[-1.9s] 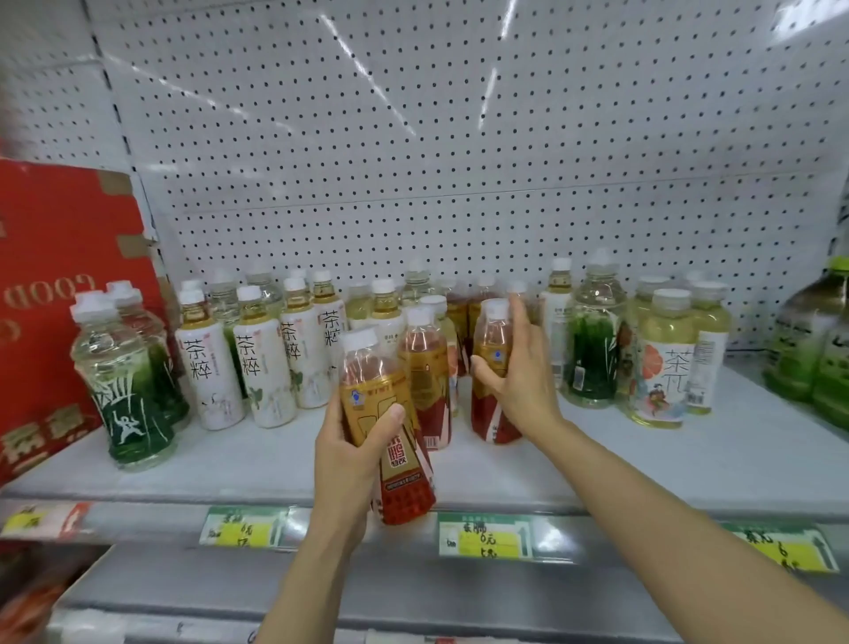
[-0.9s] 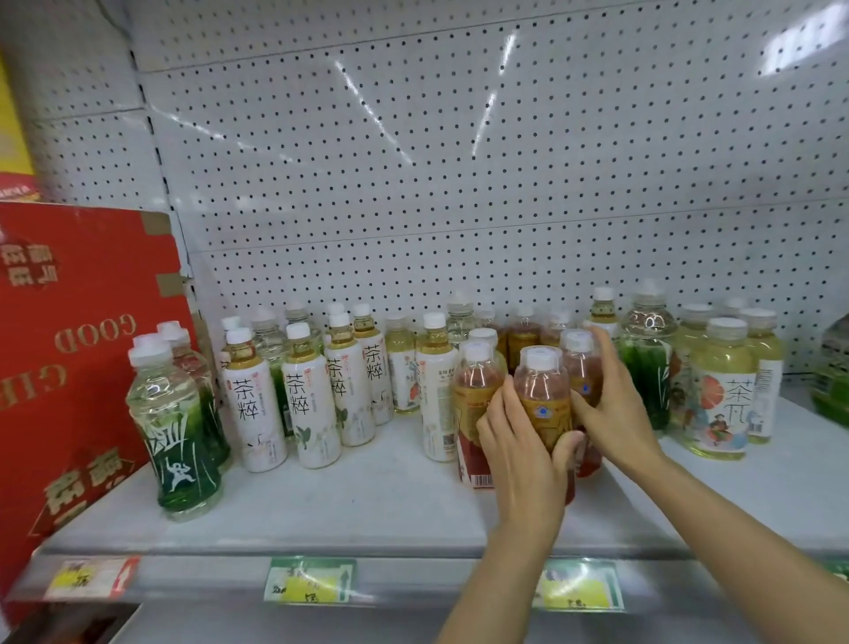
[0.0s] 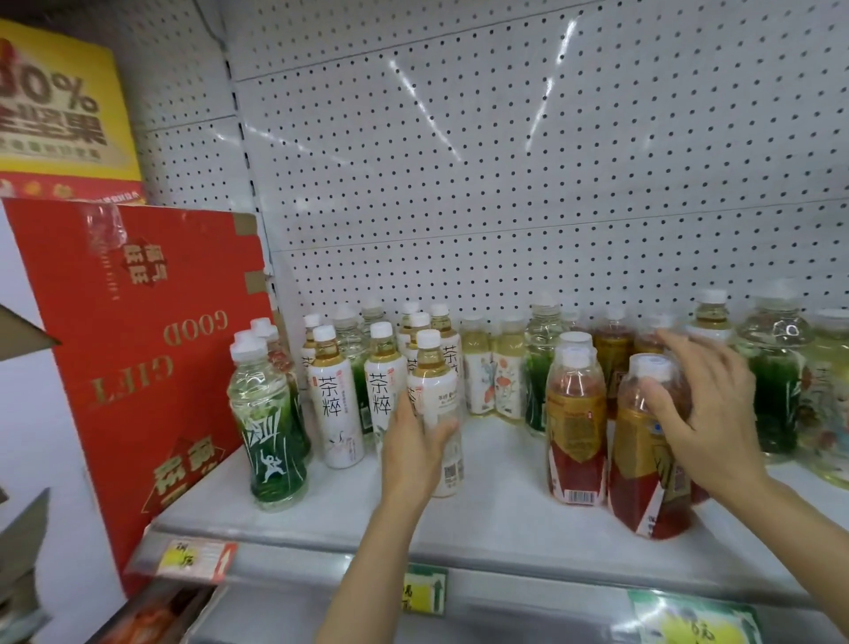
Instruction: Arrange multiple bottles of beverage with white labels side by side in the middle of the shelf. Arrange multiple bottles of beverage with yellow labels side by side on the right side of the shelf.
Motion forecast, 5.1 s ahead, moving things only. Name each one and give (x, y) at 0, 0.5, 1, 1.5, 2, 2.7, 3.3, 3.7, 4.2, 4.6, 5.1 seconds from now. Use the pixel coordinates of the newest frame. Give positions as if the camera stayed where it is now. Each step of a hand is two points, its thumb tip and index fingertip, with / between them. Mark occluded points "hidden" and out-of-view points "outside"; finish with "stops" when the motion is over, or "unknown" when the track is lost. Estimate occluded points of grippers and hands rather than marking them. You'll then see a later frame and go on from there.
white label tea bottle: (435, 412) (400, 415) stops
yellow tea bottle with floral label: (478, 368) (478, 368) (478, 377) (486, 294) (570, 369) (759, 525) outside outside outside stops
yellow tea bottle with floral label: (511, 372) (511, 372) (511, 372) (511, 372) (511, 372) (502, 373) (665, 304) outside outside stops
green sports drink bottle: (772, 372) (772, 372) (772, 372) (772, 372) (772, 372) (772, 372) (772, 372) (772, 372) (772, 372) (775, 379) outside
left hand: (455, 415)/(421, 382) (445, 362)/(422, 329) (475, 331)/(469, 342) (474, 243)/(471, 217) (535, 253)/(557, 263) (518, 363)/(511, 367) (638, 272)/(598, 273) outside outside/(775, 301) (775, 310)/(723, 313) (804, 171)/(762, 193)
right hand: (646, 374)/(655, 334) (646, 379)/(647, 353) (647, 379)/(645, 354) (605, 377)/(612, 332) (551, 382)/(583, 318) (755, 544)/(767, 464) outside outside outside outside outside

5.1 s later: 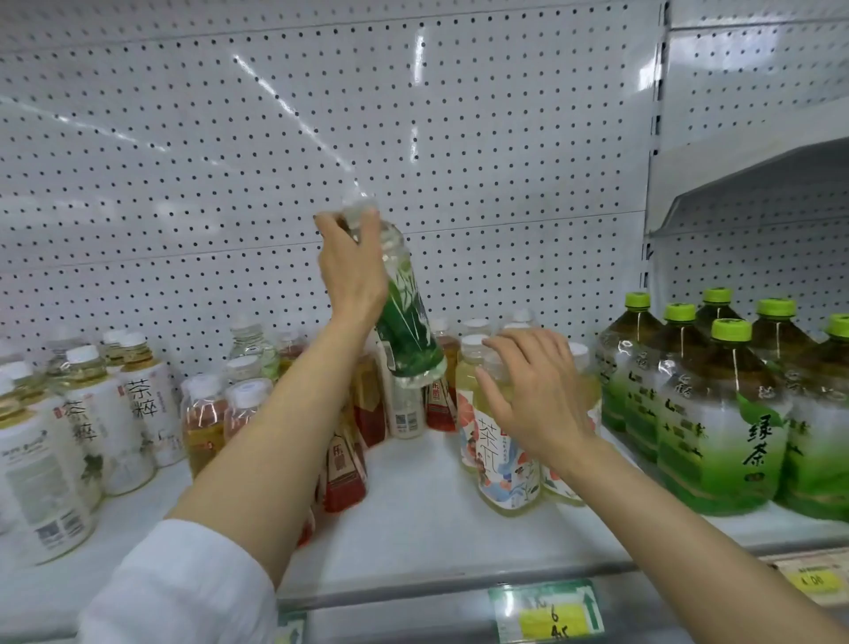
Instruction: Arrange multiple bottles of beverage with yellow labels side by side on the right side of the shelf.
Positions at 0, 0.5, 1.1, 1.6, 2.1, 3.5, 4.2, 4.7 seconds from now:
green sports drink bottle: (395, 295) (207, 266) (35, 321) outside outside outside outside outside
white label tea bottle: (403, 398) (398, 375) (397, 356) (269, 428) outside outside stops
left hand: (370, 205)/(357, 222) (168, 149)/(174, 174) outside/(41, 206) outside outside outside outside outside
right hand: (481, 362)/(489, 342) (388, 340)/(420, 308) (379, 300)/(413, 303) unknown

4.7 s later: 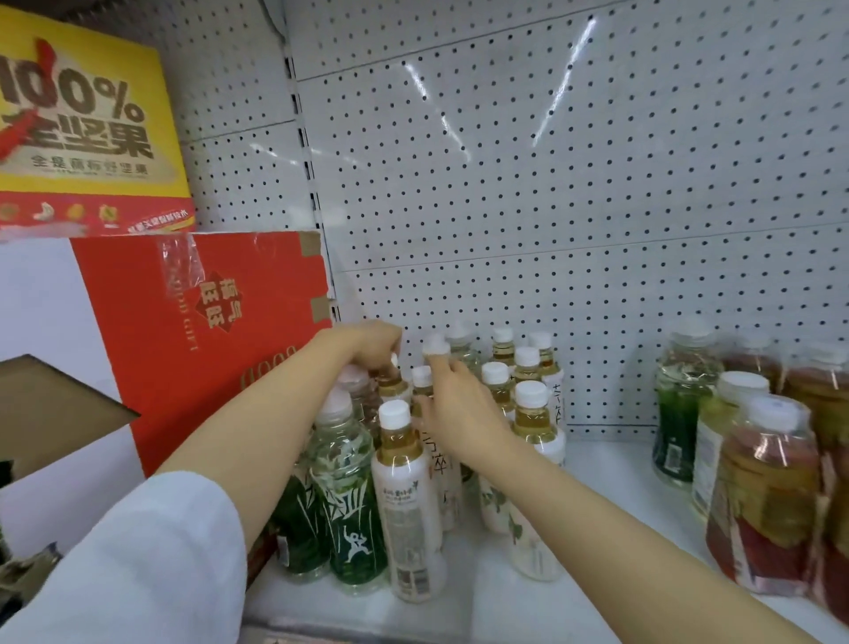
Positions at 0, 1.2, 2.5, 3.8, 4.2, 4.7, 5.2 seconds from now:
white label tea bottle with leaf print: (390, 382) (490, 214) (585, 425) stops
white label tea bottle with pink flower print: (431, 432) (603, 274) (631, 484) (622, 482) (615, 474) (605, 473) (615, 488)
green sports drink bottle: (462, 352) (462, 352) (462, 352) (461, 399) (434, 403) (419, 404) (419, 404)
left hand: (393, 372)/(389, 356) (458, 59)/(471, 50) (535, 310)/(535, 314) (471, 346)/(472, 316) (430, 355)/(434, 351) (480, 340)/(470, 336) (711, 348)/(708, 311)
right hand: (415, 395)/(425, 354) (624, 115)/(625, 110) (616, 393)/(628, 378) (597, 396)/(601, 373) (563, 487)/(604, 436) (558, 484)/(605, 439) (612, 494)/(661, 417)

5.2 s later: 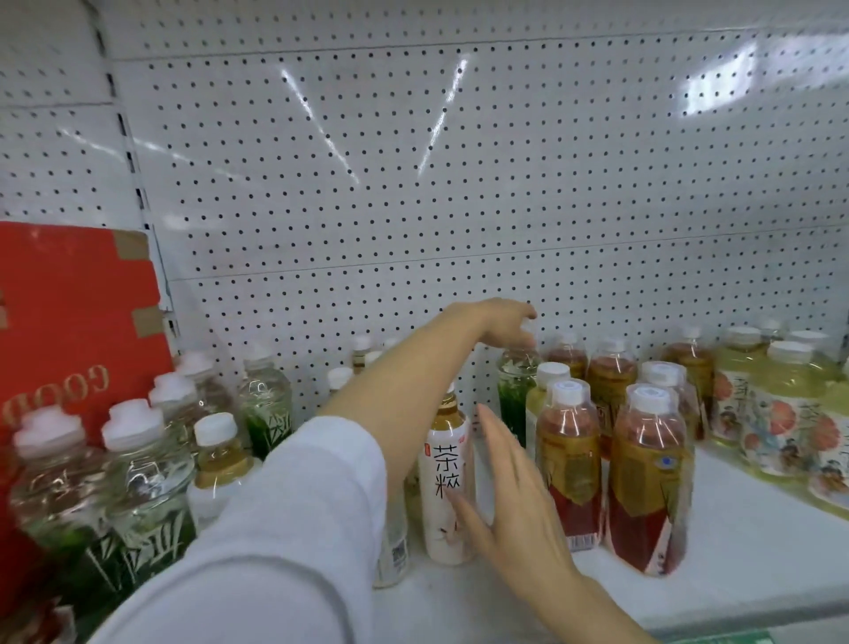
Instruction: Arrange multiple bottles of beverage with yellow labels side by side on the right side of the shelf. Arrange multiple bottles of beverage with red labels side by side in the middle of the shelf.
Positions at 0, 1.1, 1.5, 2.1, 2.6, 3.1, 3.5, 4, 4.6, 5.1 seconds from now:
red and gold label drink bottle: (649, 481) (649, 481) (649, 481) (649, 481) (649, 481) (649, 481) (649, 481) (649, 481) (653, 477) (672, 474)
red and gold label drink bottle: (570, 465) (570, 465) (570, 465) (570, 465) (570, 465) (570, 465) (570, 465) (570, 465) (569, 460) (594, 464)
white label tea bottle: (220, 471) (220, 471) (220, 471) (232, 524) (311, 535) (352, 522) (356, 522) (367, 508) stops
green sports drink bottle: (519, 378) (245, 416) (152, 629) (58, 599) (160, 535) (186, 535) stops
left hand: (531, 341)/(530, 311) (203, 185)/(219, 178) (207, 494)/(115, 425) (131, 554)/outside (220, 508)/(91, 473) (297, 574)/(179, 529) (403, 598)/(337, 503) (414, 602)/(352, 529) (599, 487)/(538, 428) (525, 386)/(498, 369)
right hand: (445, 480)/(481, 401) (379, 576)/(370, 522) outside/(193, 574) (201, 594)/(257, 494) (278, 608)/(333, 493) (324, 586)/(387, 481) (361, 596)/(383, 513) (504, 627)/(498, 577) (652, 530)/(710, 434) (646, 524)/(719, 422)

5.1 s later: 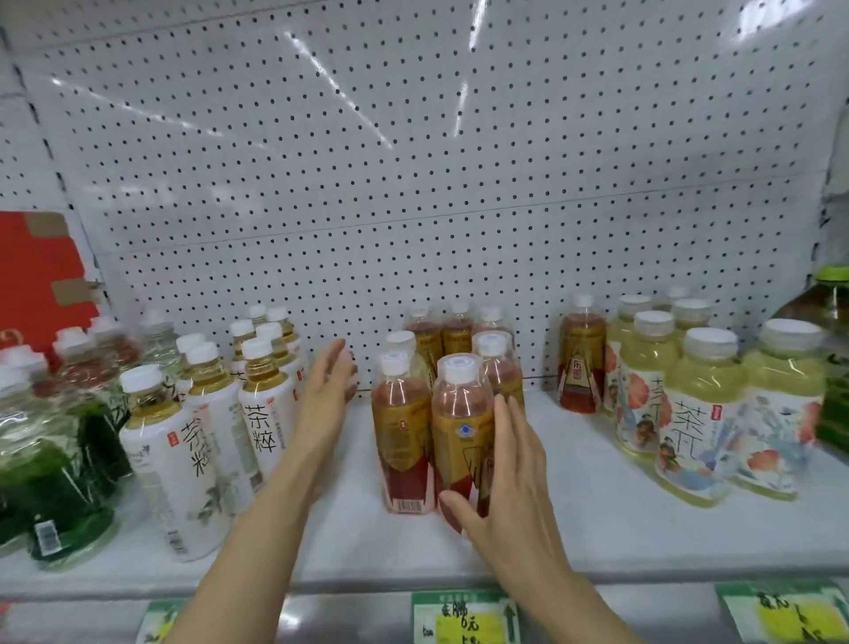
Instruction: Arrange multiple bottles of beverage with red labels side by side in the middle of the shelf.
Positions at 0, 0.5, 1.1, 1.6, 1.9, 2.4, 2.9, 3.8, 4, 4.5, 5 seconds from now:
red and gold label drink bottle: (463, 442) (514, 414) stops
yellow tea bottle with floral label: (700, 417) (700, 417) (700, 417) (712, 419) (720, 421) (683, 415) (687, 405) stops
yellow tea bottle with floral label: (405, 348) (383, 340) (404, 223) (776, 459) (817, 448) (772, 440) (775, 427) stops
red and gold label drink bottle: (581, 355) (581, 355) (581, 355) (581, 355) (581, 355) (581, 355) (586, 358) (476, 270) (437, 247) (430, 326) (433, 344)
red and gold label drink bottle: hidden hidden hidden hidden (692, 302) (692, 302) (692, 302) (670, 296) (678, 293) (589, 242) (525, 379)
left hand: (353, 354)/(347, 338) (393, 339)/(393, 326) (415, 112)/(403, 118) (795, 376)/(783, 366) (761, 415)/(689, 350) (680, 423)/(639, 372) (601, 309)/(579, 289) (448, 197)/(444, 197) (411, 174)/(401, 171) (428, 285)/(421, 273) (435, 311)/(430, 309)
right hand: (435, 488)/(506, 394) (452, 499)/(511, 420) (547, 478)/(552, 436) (756, 518)/(781, 431) (793, 487)/(830, 432) (771, 474)/(798, 402) (759, 381)/(754, 335) (662, 301)/(659, 279) (667, 291)/(665, 270) (589, 193)/(584, 161) (510, 338)/(500, 315)

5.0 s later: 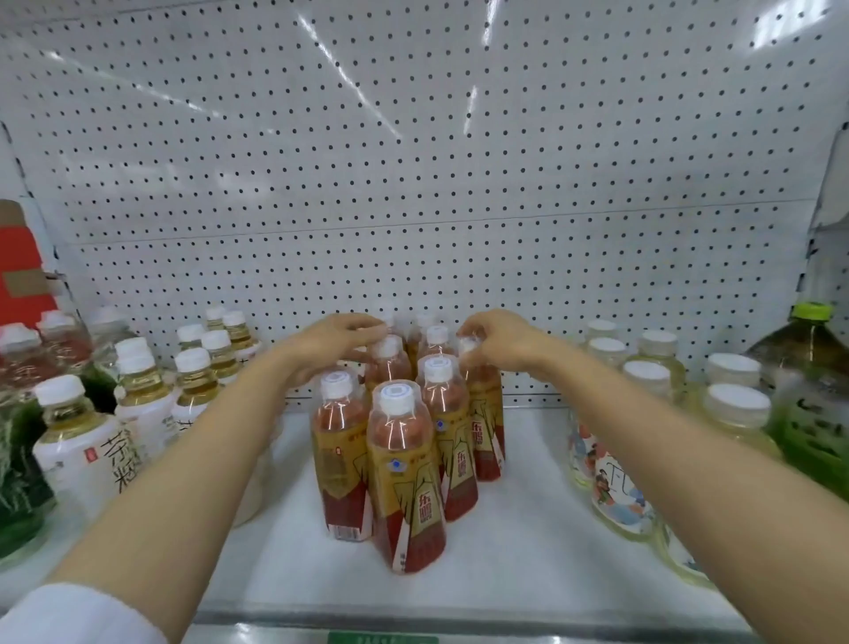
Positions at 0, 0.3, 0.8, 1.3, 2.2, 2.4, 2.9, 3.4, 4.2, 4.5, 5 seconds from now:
red and gold label drink bottle: (405, 478) (405, 478) (449, 492) (443, 485) stops
red and gold label drink bottle: (448, 438) (448, 438) (471, 387) (471, 438) stops
red and gold label drink bottle: (342, 455) (340, 457) (398, 435) (387, 436) hidden hidden hidden hidden (398, 447) stops
yellow tea bottle with floral label: (631, 465) (631, 465) (631, 465) (631, 465) (631, 465) (631, 465) (631, 465) (631, 465) (631, 465) (631, 465) (647, 489)
yellow tea bottle with floral label: (730, 438) (730, 438) (730, 438) (730, 438) (730, 438) (730, 438) (730, 438) (730, 438) (730, 438) (730, 438) (707, 483)
red and gold label drink bottle: (480, 405) (479, 410) (488, 373) (485, 398) stops
bunch of large green tea bottles: (803, 392) (803, 392) (803, 392) (803, 392) (803, 392) (803, 392) outside outside outside stops
left hand: (388, 329)/(388, 324) (351, 458)/(346, 415) (461, 544)/(391, 421) (473, 566)/(384, 445) outside outside outside outside/(824, 361) (810, 494)/(736, 443) (655, 432)/(584, 408) (711, 495)/(613, 455)
right hand: (465, 362)/(459, 336) (463, 369)/(492, 350) (493, 392)/(493, 386) (493, 469)/(484, 453) outside outside outside outside outside (822, 569)/(796, 468) (702, 532)/(718, 453)

